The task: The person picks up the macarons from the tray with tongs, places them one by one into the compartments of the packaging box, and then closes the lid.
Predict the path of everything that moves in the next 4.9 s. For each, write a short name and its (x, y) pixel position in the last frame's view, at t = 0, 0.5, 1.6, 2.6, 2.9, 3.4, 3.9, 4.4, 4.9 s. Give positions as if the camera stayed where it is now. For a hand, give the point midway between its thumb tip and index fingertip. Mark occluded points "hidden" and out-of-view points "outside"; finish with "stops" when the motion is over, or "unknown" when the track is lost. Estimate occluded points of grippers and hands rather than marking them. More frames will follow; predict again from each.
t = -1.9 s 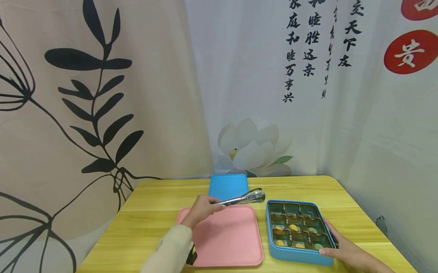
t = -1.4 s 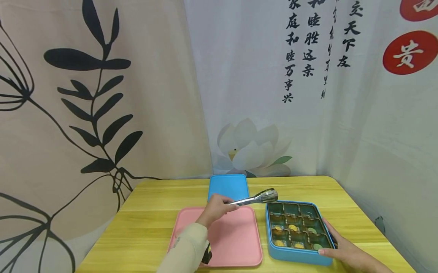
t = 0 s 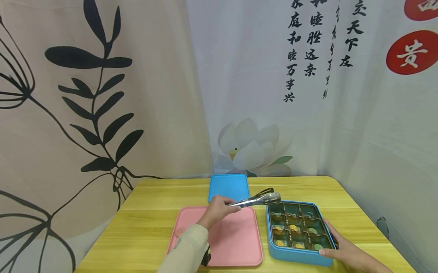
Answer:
metal tongs: (255, 200) (242, 196) (206, 197) (177, 216) (165, 224) (155, 231) (155, 233) (155, 233) (161, 227)
left hand: (235, 208) (224, 204) (189, 206) (158, 225) (146, 233) (135, 240) (135, 241) (134, 242) (140, 237)

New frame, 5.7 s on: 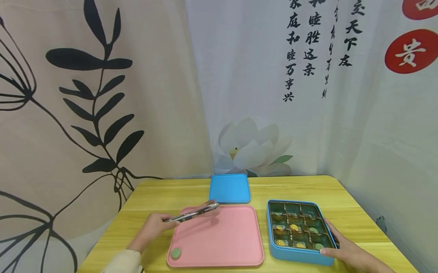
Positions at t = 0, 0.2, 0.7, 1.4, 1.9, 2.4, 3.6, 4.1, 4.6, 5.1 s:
metal tongs: (193, 214) (201, 211) (224, 206) (255, 201) (270, 203) (275, 204) (267, 201) (255, 200) (234, 205) (214, 209)
pink macaron: (214, 210) (222, 208) (244, 205) (275, 202) (290, 205) (294, 207) (292, 215) stops
left hand: (175, 222) (182, 219) (205, 213) (234, 209) (249, 209) (254, 212) (247, 208) (235, 208) (216, 211) (196, 214)

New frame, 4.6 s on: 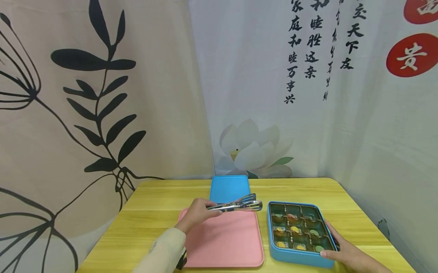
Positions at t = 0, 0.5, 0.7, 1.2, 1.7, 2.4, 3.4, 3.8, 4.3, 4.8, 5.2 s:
metal tongs: (235, 206) (215, 210) (206, 214) (182, 224) (167, 234) (152, 248) (160, 244) (177, 231) (199, 219) (216, 208) (233, 201)
green macaron: (176, 253) (176, 253) (176, 253) (176, 253) (176, 253) (176, 253) (184, 246) (199, 233) (220, 220) (236, 208) (251, 203)
left hand: (217, 211) (196, 214) (187, 218) (163, 230) (145, 239) (127, 253) (138, 250) (157, 239) (180, 225) (196, 214) (212, 208)

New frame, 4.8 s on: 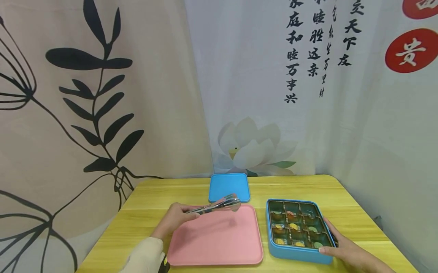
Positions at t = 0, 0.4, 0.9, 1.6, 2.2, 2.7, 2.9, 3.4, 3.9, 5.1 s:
metal tongs: (215, 206) (232, 200) (256, 198) (281, 196) (291, 199) (291, 198) (283, 195) (246, 176) (208, 164) (142, 184)
green macaron: (235, 206) (250, 202) (276, 201) (301, 199) (309, 203) (306, 214) stops
left hand: (195, 213) (211, 207) (235, 204) (259, 202) (270, 204) (269, 203) (264, 201) (234, 185) (198, 173) (138, 192)

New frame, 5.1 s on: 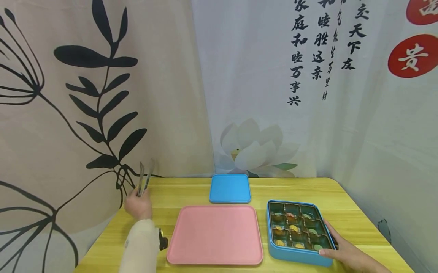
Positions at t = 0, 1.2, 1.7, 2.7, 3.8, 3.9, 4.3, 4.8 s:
metal tongs: (144, 182) (141, 207) (139, 210) (142, 211) stops
left hand: (140, 190) (138, 216) (137, 220) (136, 216) (164, 182) (170, 180) (191, 178) (201, 183)

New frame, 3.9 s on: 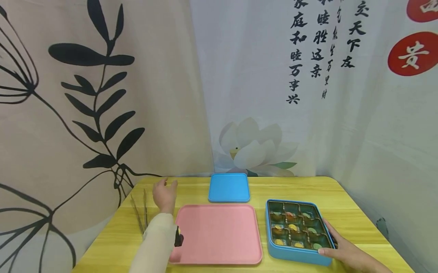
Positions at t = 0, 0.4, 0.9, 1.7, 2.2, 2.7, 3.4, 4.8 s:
left hand: (168, 180) (189, 177) (200, 182) (205, 188) (206, 191) (207, 192) (206, 192) (207, 185)

